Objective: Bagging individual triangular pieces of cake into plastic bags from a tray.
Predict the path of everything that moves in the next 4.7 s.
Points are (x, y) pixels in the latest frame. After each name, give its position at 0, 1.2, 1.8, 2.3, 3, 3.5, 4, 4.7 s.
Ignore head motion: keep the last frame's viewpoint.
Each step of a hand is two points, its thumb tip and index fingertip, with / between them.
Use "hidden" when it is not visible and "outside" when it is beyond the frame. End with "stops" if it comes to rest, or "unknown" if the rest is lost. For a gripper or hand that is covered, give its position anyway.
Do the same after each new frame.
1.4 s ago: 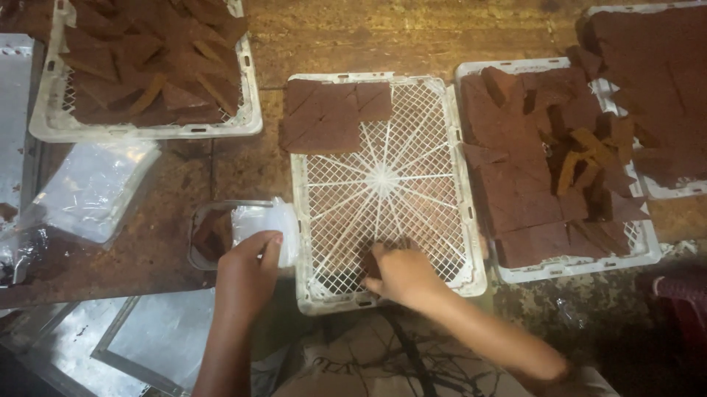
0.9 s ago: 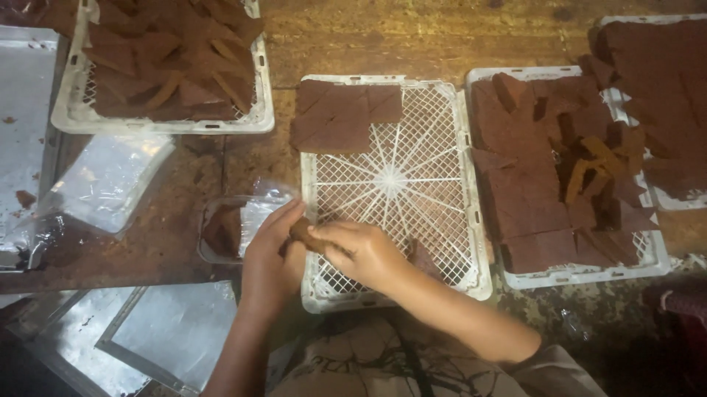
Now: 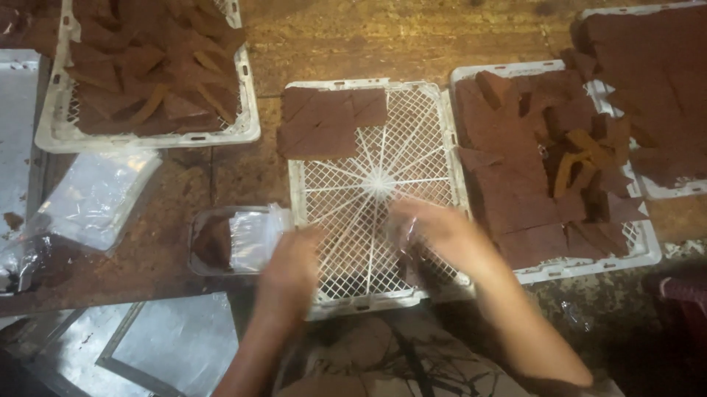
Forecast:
brown cake triangle: (413, 270) (330, 236) hidden hidden hidden hidden hidden hidden
brown cake triangle: (370, 107) (370, 107) (370, 107) (370, 107) (370, 107) (366, 111) (397, 172) (366, 254)
small clear plastic bag: hidden hidden hidden hidden hidden (253, 228) (260, 233) (367, 252)
left hand: (310, 251)/(323, 232) (372, 289)/(396, 253) (343, 256)/(348, 229) (342, 259)/(348, 227) (340, 250)/(340, 233) (284, 248)/(268, 249) (279, 248)/(276, 239) (349, 273)/(365, 247)
right hand: (403, 223)/(385, 223) (367, 271)/(350, 260) (376, 167)/(365, 141) (286, 103)/(293, 76) (347, 226)/(338, 201) (348, 126)/(362, 95) (405, 187)/(401, 171) (376, 239)/(345, 227)

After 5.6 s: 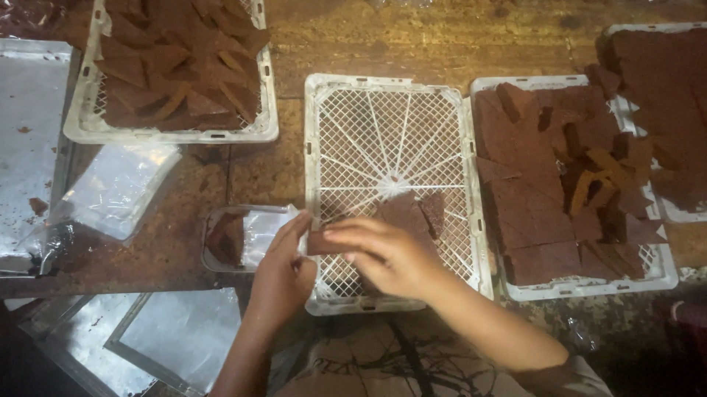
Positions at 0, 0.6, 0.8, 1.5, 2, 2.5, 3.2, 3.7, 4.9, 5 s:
brown cake triangle: (324, 241) (357, 239) (340, 234) hidden hidden hidden hidden hidden hidden hidden
brown cake triangle: (433, 212) (433, 212) (433, 212) (433, 212) (433, 212) (433, 212) (447, 216) (350, 256) hidden hidden
small clear plastic bag: (289, 225) (321, 231) (328, 229) hidden hidden hidden hidden hidden hidden hidden
small clear plastic bag: hidden hidden hidden (272, 234) (313, 229) (350, 232) hidden hidden hidden hidden
small clear plastic bag: hidden hidden hidden hidden hidden hidden (274, 237) (330, 241) hidden hidden
left hand: (302, 263)/(309, 221) (338, 274)/(348, 228) (356, 285)/(383, 254) (287, 256)/(289, 256) (314, 274)/(334, 238) (373, 295)/(390, 261) (284, 255)/(274, 248) (334, 268)/(344, 229) (246, 300)/(239, 293) (257, 293)/(234, 294)
right hand: (347, 253)/(327, 237) (353, 252)/(354, 202) (351, 236)/(350, 189) (401, 255)/(369, 237) (391, 231)/(379, 216) (374, 255)/(373, 204) (439, 234)/(443, 209) (377, 279)/(349, 259) (428, 218)/(432, 187) (429, 215)/(439, 194)

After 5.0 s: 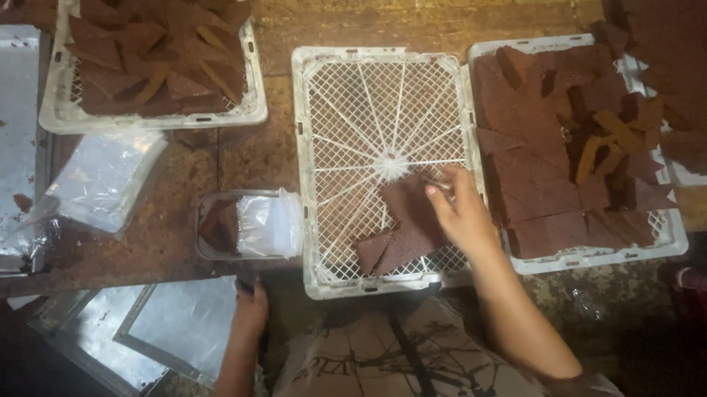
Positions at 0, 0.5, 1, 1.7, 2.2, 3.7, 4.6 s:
brown cake triangle: (413, 205) (410, 203) (422, 179) (358, 243) hidden hidden hidden
brown cake triangle: (397, 193) (397, 193) (397, 193) (397, 193) (387, 183) (390, 244) hidden
brown cake triangle: (370, 251) (370, 251) (370, 251) (370, 251) (370, 251) (370, 251) (337, 239)
small clear plastic bag: hidden (267, 220) (270, 217) (343, 227) hidden hidden hidden
small clear plastic bag: hidden hidden hidden hidden (265, 220) (393, 240) hidden
left hand: (258, 280)/(236, 282) (287, 253)/(288, 253) (281, 232)/(276, 227) (347, 257)/(364, 237) (276, 238)/(272, 230) (330, 240)/(347, 221) (323, 246)/(333, 207)
right hand: (429, 190)/(439, 168) (398, 213)/(410, 190) (430, 195)/(438, 171) (376, 246)/(349, 232) (390, 208)/(402, 190) (402, 250)/(391, 265) (357, 263)/(322, 232)

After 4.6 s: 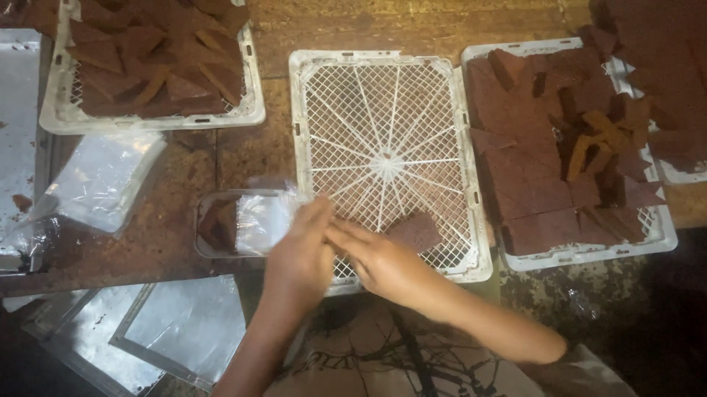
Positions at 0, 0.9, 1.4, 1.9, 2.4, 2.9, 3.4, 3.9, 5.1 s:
brown cake triangle: hidden (387, 201) (334, 212) hidden hidden hidden hidden hidden hidden
brown cake triangle: (407, 235) (407, 235) (407, 235) (419, 227) (424, 183) (350, 211) hidden hidden hidden
brown cake triangle: (424, 232) (424, 232) (424, 232) (438, 229) (419, 208) (438, 187) (437, 188) (410, 198) hidden
small clear plastic bag: hidden (263, 218) (323, 206) hidden hidden hidden hidden hidden hidden
small clear plastic bag: hidden hidden hidden (267, 214) (292, 210) (335, 203) hidden hidden hidden
small clear plastic bag: hidden hidden hidden hidden hidden hidden (266, 212) (308, 214) hidden
left hand: (322, 244)/(331, 205) (264, 226)/(270, 228) (338, 251)/(350, 216) (295, 233)/(281, 233) (317, 237)/(334, 222) (371, 247)/(384, 208) (286, 215)/(280, 216) (323, 238)/(329, 213) (260, 178)/(258, 133)
right hand: (354, 259)/(320, 229) (377, 212)/(384, 182) (351, 236)/(350, 226) (425, 230)/(428, 189) (427, 193)/(441, 183) (380, 247)/(362, 222) (447, 185)/(437, 163) (415, 211)/(412, 192) unknown

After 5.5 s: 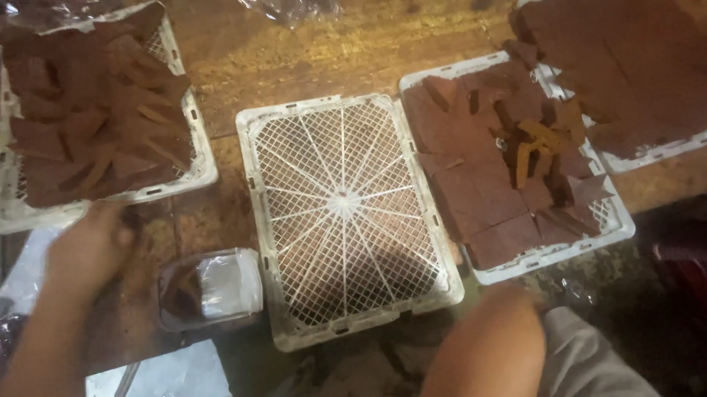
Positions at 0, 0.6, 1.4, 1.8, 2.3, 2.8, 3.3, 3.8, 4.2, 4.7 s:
white plastic mesh tray: (344, 210) (344, 210) (344, 210) (344, 210) (344, 210) (360, 225) (360, 233) (365, 231) (363, 223) (366, 222)
white tray loaded with cake triangles: (510, 165) (510, 165) (510, 165) (510, 165) (513, 169) (474, 179) (385, 214) (354, 219) stops
left hand: (123, 229)/(125, 197) (183, 252)/(186, 241) (348, 389)/(359, 380) (390, 363)/(385, 369) (287, 363)/(275, 343) (292, 345)/(277, 310) (306, 346)/(289, 309) (296, 332)/(290, 308) (299, 343)/(296, 320) (312, 335)/(296, 330)
right hand: outside (474, 262)/(469, 253) (499, 170)/(517, 149) (584, 238)/(627, 251) (532, 267)/(536, 264) (479, 269)/(479, 265) (405, 324)/(397, 323) (417, 314)/(410, 319) (475, 276)/(473, 259) (467, 284)/(477, 263)

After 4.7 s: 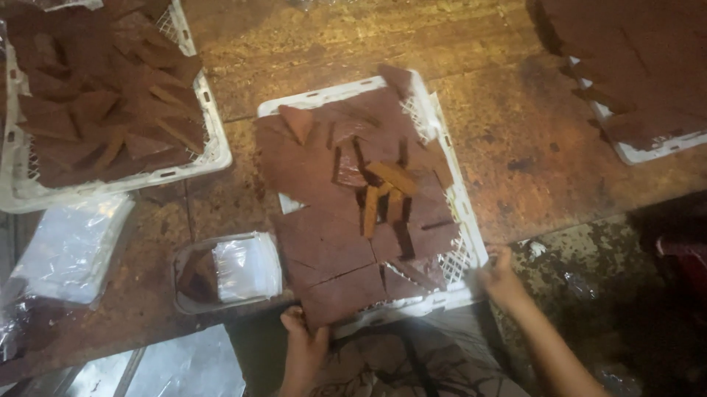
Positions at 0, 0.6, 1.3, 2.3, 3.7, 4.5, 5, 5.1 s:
clear tub with bags and cake scraps: (228, 271) (228, 271) (228, 271) (228, 271) (228, 271) (246, 260) stops
brown cake triangle: hidden hidden hidden (430, 176) (515, 198) stops
left hand: (322, 322)/(306, 318) (307, 341)/(300, 318) (306, 361)/(296, 375) unknown
right hand: (477, 273)/(488, 252) (481, 287)/(487, 266) (414, 214)/(408, 201) (424, 189)/(430, 162) (509, 192)/(519, 180) (503, 193)/(516, 182) (504, 196)/(517, 189) (505, 196)/(517, 189)

